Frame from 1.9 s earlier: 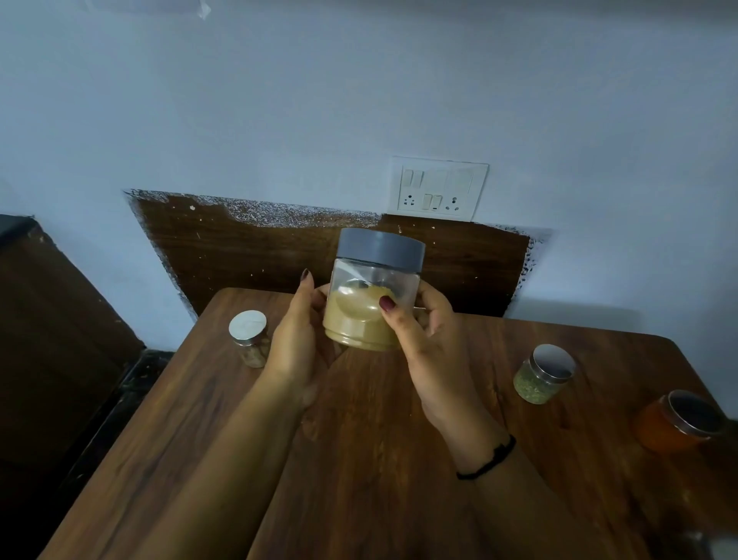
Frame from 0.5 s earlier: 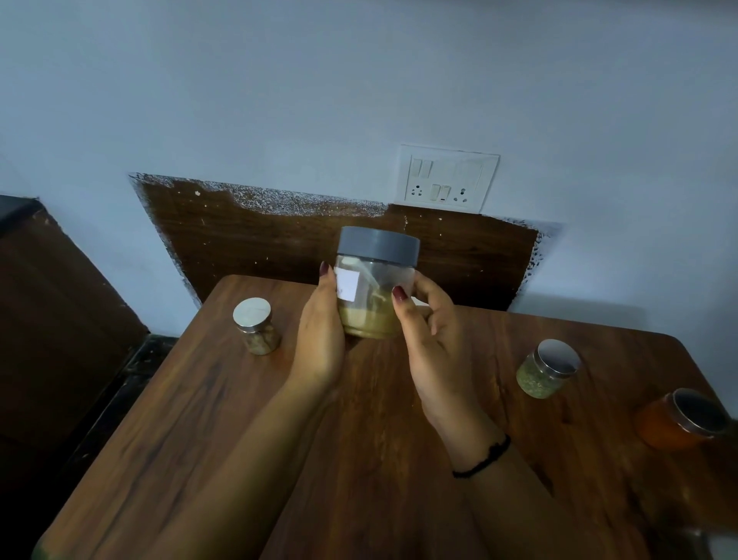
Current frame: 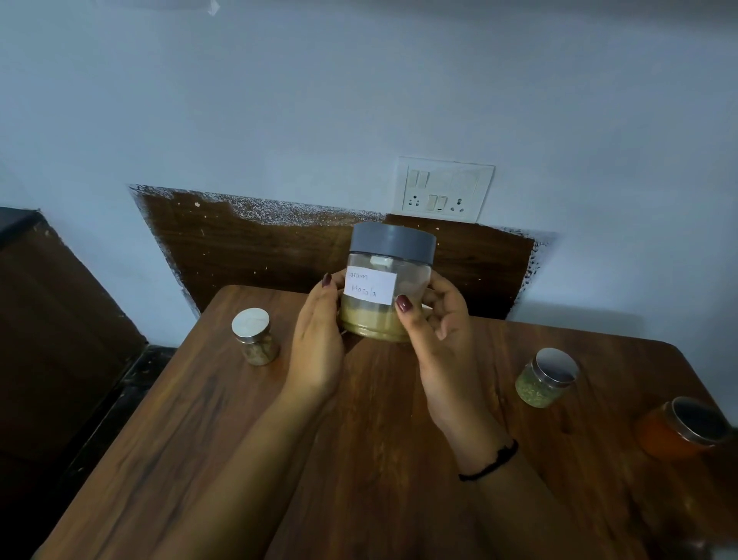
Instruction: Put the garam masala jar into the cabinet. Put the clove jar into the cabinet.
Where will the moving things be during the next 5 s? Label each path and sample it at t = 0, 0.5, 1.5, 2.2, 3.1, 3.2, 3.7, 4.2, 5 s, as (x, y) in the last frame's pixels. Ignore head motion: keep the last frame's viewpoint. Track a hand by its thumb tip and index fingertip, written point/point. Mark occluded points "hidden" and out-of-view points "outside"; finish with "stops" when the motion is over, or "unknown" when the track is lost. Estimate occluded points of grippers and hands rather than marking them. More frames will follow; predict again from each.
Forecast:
garam masala jar with grey lid: (386, 283) (403, 271) outside outside outside stops
left hand: (331, 282)/(359, 270) (355, 256)/(388, 252) (492, 19)/outside outside outside outside outside outside (256, 169)/(271, 165)
right hand: (400, 305)/(414, 271) (420, 285)/(416, 254) (520, 17)/outside outside outside outside outside outside (317, 159)/(323, 184)

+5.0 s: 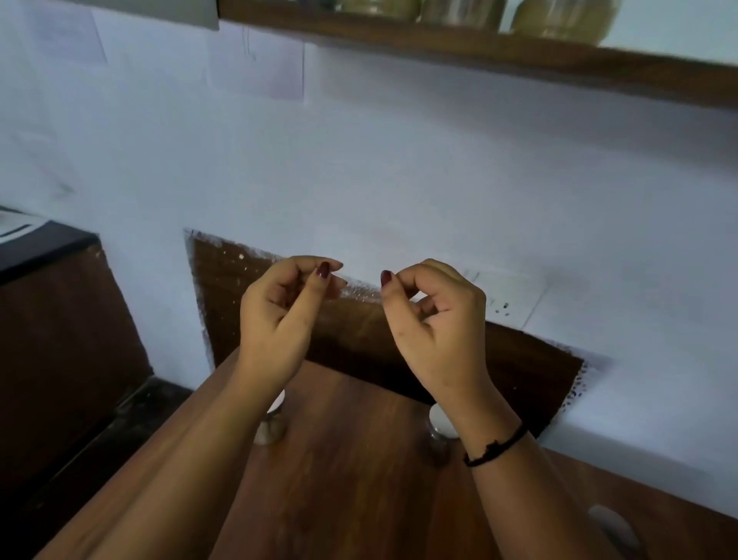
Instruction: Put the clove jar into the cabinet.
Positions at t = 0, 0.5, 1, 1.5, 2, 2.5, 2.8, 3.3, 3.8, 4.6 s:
steel-lidded jar labelled cinnamon: (272, 418) (272, 418) (272, 418) (266, 406) (262, 423) (292, 409) (340, 383) (419, 341) (426, 333) (502, 316)
left hand: (321, 269)/(336, 266) (257, 340)/(273, 336) (259, 388)/(252, 378) (279, 411)/(252, 377) (258, 416)/(244, 386) (272, 372)/(287, 341) (327, 350)/(329, 311) (371, 307)/(445, 339) (380, 297)/(441, 311) (422, 265)/(487, 289)
right hand: (389, 274)/(389, 299) (315, 343)/(314, 355) (269, 407)/(287, 361) (262, 428)/(276, 376) (259, 463)/(296, 388) (277, 463)/(300, 390) (308, 438)/(358, 357) (472, 392)/(433, 337) (524, 361)/(509, 343) (585, 365)/(549, 295)

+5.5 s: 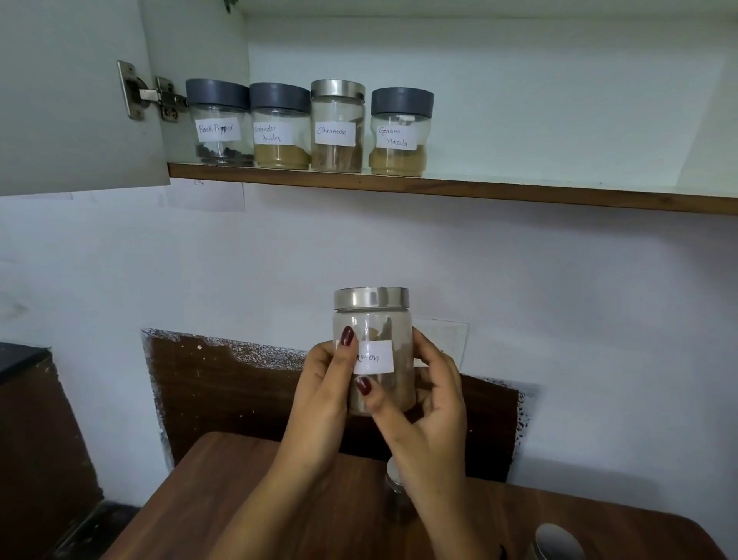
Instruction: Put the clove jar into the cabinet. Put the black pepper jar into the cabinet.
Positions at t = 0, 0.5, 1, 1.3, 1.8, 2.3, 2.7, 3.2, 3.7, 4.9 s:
steel-lidded jar labelled cinnamon: (375, 350) (446, 310) (481, 214) (487, 143) (479, 127) (469, 131) (464, 131) (462, 132) (463, 131) hidden
left hand: (357, 337)/(366, 347) (423, 378)/(409, 306) (465, 270)/(436, 203) (469, 200)/(450, 144) (468, 170)/(456, 128) (456, 167)/(447, 145) (446, 163)/(437, 155) (447, 161)/(443, 155) (435, 155)/(437, 155) (440, 394)/(455, 411)
right hand: (364, 380)/(405, 327) (439, 355)/(472, 301) (467, 250)/(511, 202) (475, 177)/(509, 139) (468, 153)/(502, 115) (460, 154)/(487, 127) (456, 153)/(479, 129) (451, 152)/(474, 137) (477, 179)/(484, 180) (527, 416)/(513, 421)

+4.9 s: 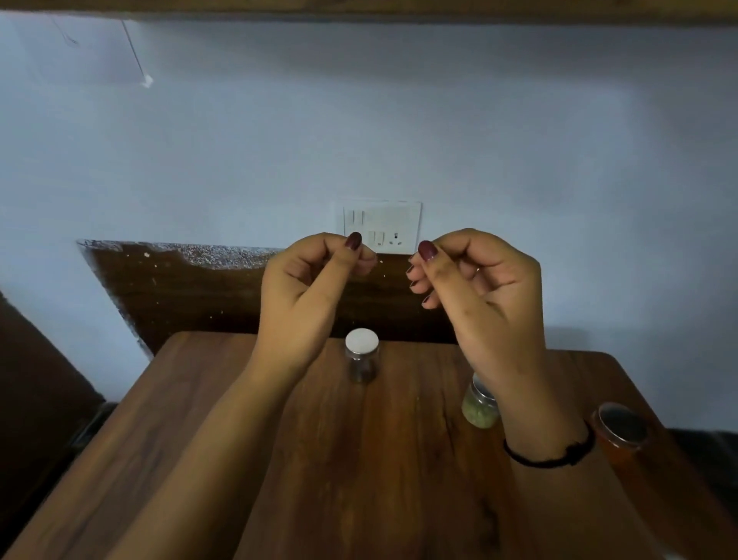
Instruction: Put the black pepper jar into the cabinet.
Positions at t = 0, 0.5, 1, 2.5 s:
left hand: (348, 244)/(367, 261) (372, 329)/(387, 333) (354, 354)/(355, 336) (355, 349)/(346, 332)
right hand: (426, 249)/(413, 256) (481, 325)/(467, 331) (412, 338)/(406, 342) (373, 359)/(378, 327)

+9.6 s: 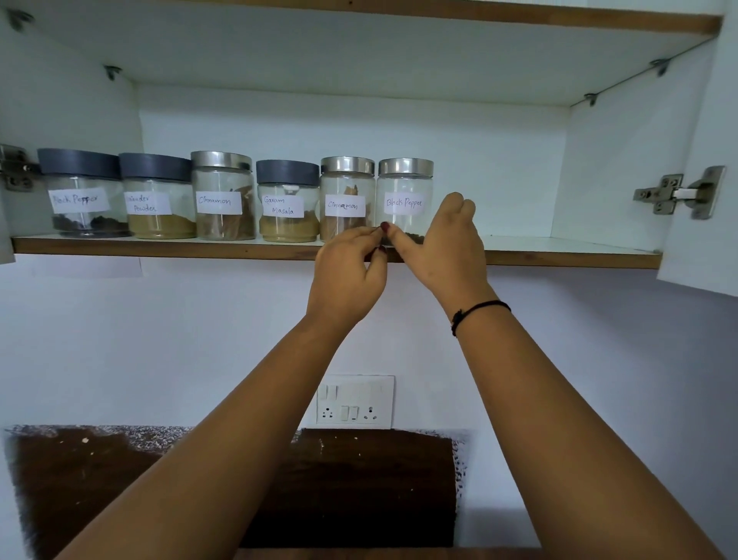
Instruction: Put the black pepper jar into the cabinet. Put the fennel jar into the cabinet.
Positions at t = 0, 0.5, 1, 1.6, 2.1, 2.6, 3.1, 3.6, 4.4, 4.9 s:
left hand: (376, 250)/(385, 234) (395, 240)/(399, 250) (439, 324)/(454, 314) (445, 448)/(459, 435) (389, 527)/(402, 511) outside/(416, 550) outside outside outside outside
right hand: (389, 223)/(438, 212) (432, 268)/(435, 273) (472, 325)/(470, 332) (544, 470)/(537, 481) (497, 540)/(492, 551) (492, 559)/outside outside outside outside outside

